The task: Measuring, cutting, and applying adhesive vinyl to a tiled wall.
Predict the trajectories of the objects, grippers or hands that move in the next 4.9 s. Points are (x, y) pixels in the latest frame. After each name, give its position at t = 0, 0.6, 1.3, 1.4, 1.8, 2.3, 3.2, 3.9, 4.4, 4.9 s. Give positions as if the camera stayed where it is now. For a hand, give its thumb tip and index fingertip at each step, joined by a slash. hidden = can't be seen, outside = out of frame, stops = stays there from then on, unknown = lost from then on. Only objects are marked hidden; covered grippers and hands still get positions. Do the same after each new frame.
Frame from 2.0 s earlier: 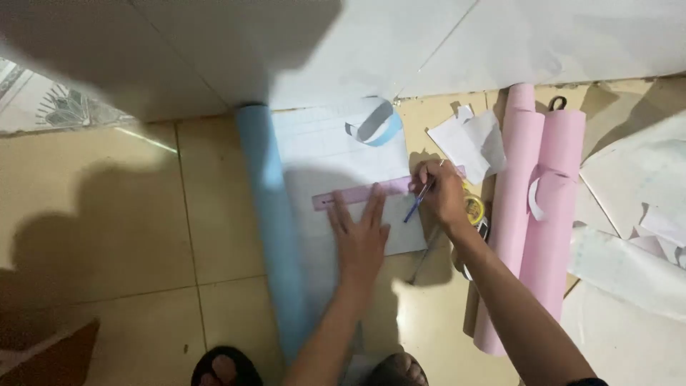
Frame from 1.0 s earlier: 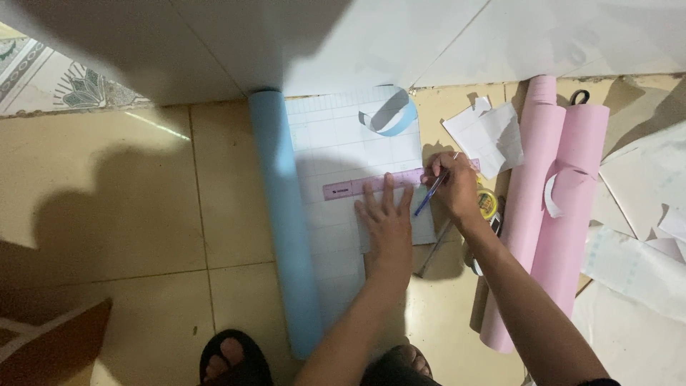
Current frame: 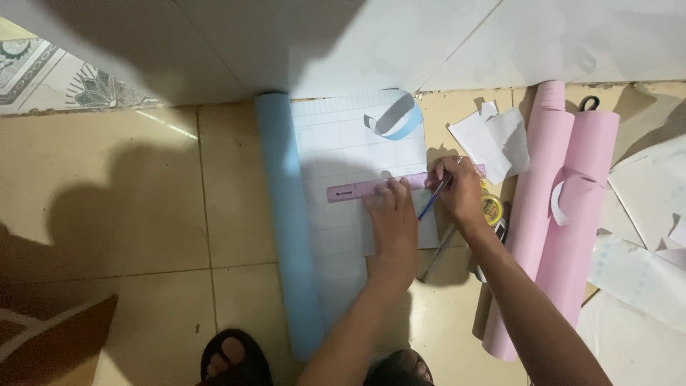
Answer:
blue ballpoint pen: (435, 195) (468, 167) (399, 163) (399, 166) (400, 170) (402, 172) (431, 166) (457, 163) (455, 169) (466, 169)
left hand: (403, 228)/(401, 181) (404, 240)/(405, 189) (410, 231)/(409, 190) (413, 232)/(409, 189) (424, 251)/(412, 195) (423, 248)/(410, 190) (416, 244)/(406, 187) (415, 244)/(407, 185) stops
right hand: (427, 182)/(438, 183) (424, 143)/(414, 148) (371, 172)/(383, 180) (371, 175)/(381, 181) (371, 176)/(385, 179) (371, 181)/(387, 183) (402, 172)/(414, 177) (429, 166)/(436, 168) (421, 171)/(431, 173) (435, 170)/(444, 172)

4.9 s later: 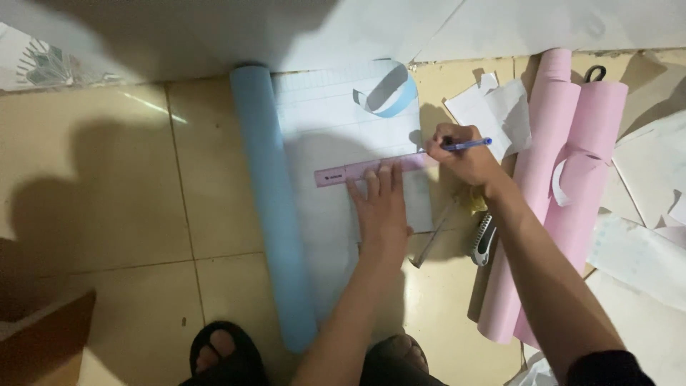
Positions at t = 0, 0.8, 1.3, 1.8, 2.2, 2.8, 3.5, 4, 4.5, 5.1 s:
blue ballpoint pen: (461, 146) (453, 147) (416, 152) (399, 151) (407, 147) (387, 140) (387, 149) (399, 148) (421, 144) (461, 147)
left hand: (405, 233)/(394, 165) (409, 225)/(400, 163) (406, 228)/(394, 169) (405, 225)/(394, 171) (409, 227)/(400, 175) (409, 231)/(398, 174) (409, 229)/(398, 173) (407, 232)/(394, 173) (415, 221)/(396, 171) (410, 233)/(398, 170)
right hand: (427, 148)/(437, 149) (419, 146)/(432, 151) (386, 155)/(398, 157) (367, 156)/(379, 160) (376, 155)/(388, 156) (367, 153)/(380, 153) (359, 166)/(374, 165) (369, 164)/(379, 163) (392, 157)/(398, 156) (432, 156)/(435, 150)

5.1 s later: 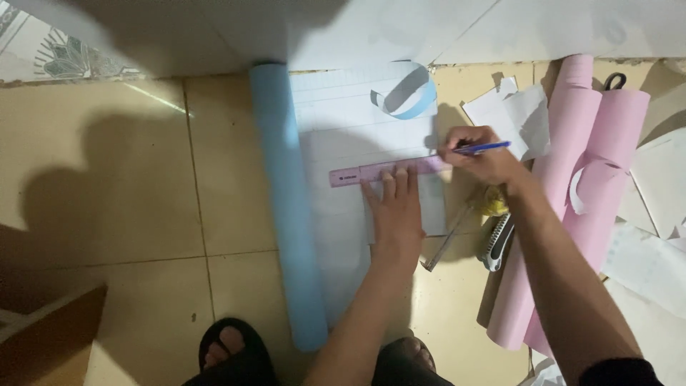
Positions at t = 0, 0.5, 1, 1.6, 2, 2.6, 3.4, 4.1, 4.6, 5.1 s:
pink plastic ruler: (415, 166) (415, 167) (412, 178) (422, 169) (441, 182) (453, 178) (428, 155) (421, 152) (424, 145) (421, 144)
blue ballpoint pen: (477, 148) (482, 150) (522, 161) (454, 160) (455, 166) (491, 119) stops
black and silver utility knife: (498, 242) (498, 242) (498, 242) (498, 242) (498, 242) (498, 242) (599, 207) (517, 107) (474, 122) (472, 122)
left hand: (417, 233)/(409, 170) (417, 230)/(411, 168) (415, 230)/(407, 176) (375, 194)/(378, 179) (397, 190)/(391, 189) (416, 211)/(414, 198) (409, 197)/(404, 158) (401, 191)/(389, 154) stops
right hand: (444, 157)/(447, 151) (450, 154)/(459, 156) (535, 168)/(520, 177) (464, 158)/(461, 168) (467, 162)/(484, 144) (561, 262)/(558, 255) (516, 208)/(536, 191) (488, 141)/(502, 126) (448, 149)/(466, 137) (452, 146)/(463, 132)

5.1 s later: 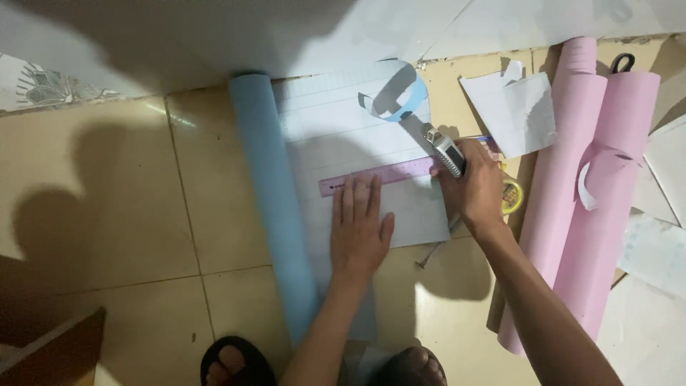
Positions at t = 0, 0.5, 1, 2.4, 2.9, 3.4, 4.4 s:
black and silver utility knife: (446, 152) (445, 155) (439, 155) (376, 158) (374, 160) (375, 165) (379, 166)
left hand: (392, 213)/(379, 178) (391, 214)/(379, 180) (389, 215)/(385, 180) (417, 219)/(384, 178) (424, 220)/(390, 177) stops
right hand: (440, 169)/(449, 155) (439, 166)/(448, 159) (434, 169)/(446, 158) (385, 155)/(382, 150) (382, 158)/(377, 151) (386, 165)/(377, 157) (390, 171)/(383, 156)

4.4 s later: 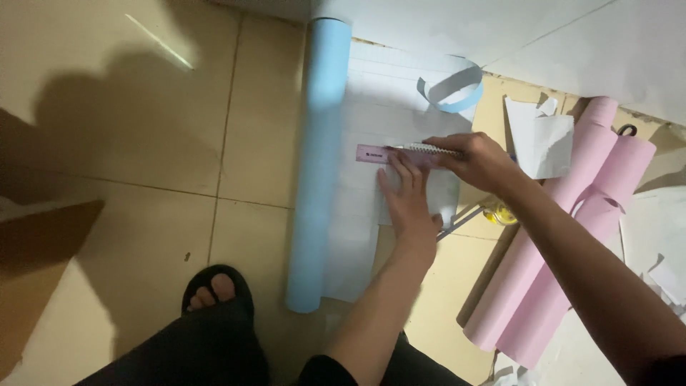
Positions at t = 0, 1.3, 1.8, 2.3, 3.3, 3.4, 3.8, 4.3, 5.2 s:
black and silver utility knife: (431, 150) (448, 149) (433, 148) (454, 152) (450, 153) (459, 155) (452, 155) (462, 155) (478, 163)
right hand: (434, 159)/(428, 144) (456, 160)/(446, 143) (435, 162)/(429, 142) (459, 162)/(454, 146) (448, 163)/(446, 149) (457, 165)/(457, 152) (452, 165)/(452, 151) (456, 165)/(456, 149) (469, 173)/(467, 157)

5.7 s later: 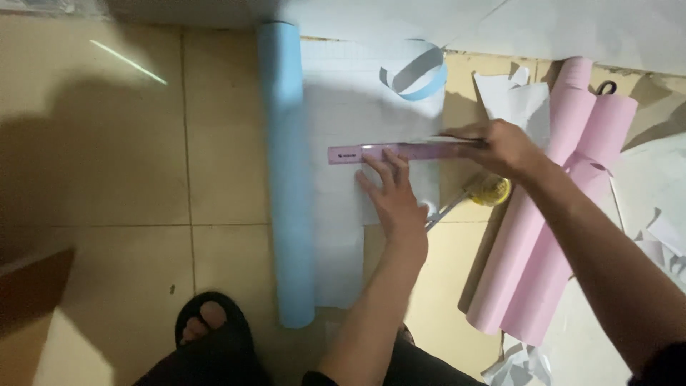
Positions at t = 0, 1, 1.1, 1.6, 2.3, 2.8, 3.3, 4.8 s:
black and silver utility knife: (456, 140) (476, 143) (469, 142) (473, 144) (472, 145) (467, 143) (472, 144) (476, 150)
left hand: (424, 207)/(398, 158) (424, 208)/(402, 158) (424, 210)/(408, 159) (424, 210)/(419, 156) (414, 207)/(415, 154) (412, 207)/(416, 154) (408, 211)/(412, 152) (398, 201)/(415, 153)
right hand: (446, 151)/(443, 135) (482, 156)/(475, 138) (472, 153)/(464, 138) (478, 155)/(471, 139) (476, 156)/(468, 141) (467, 154)/(459, 141) (478, 157)/(471, 142) (478, 162)/(473, 143)

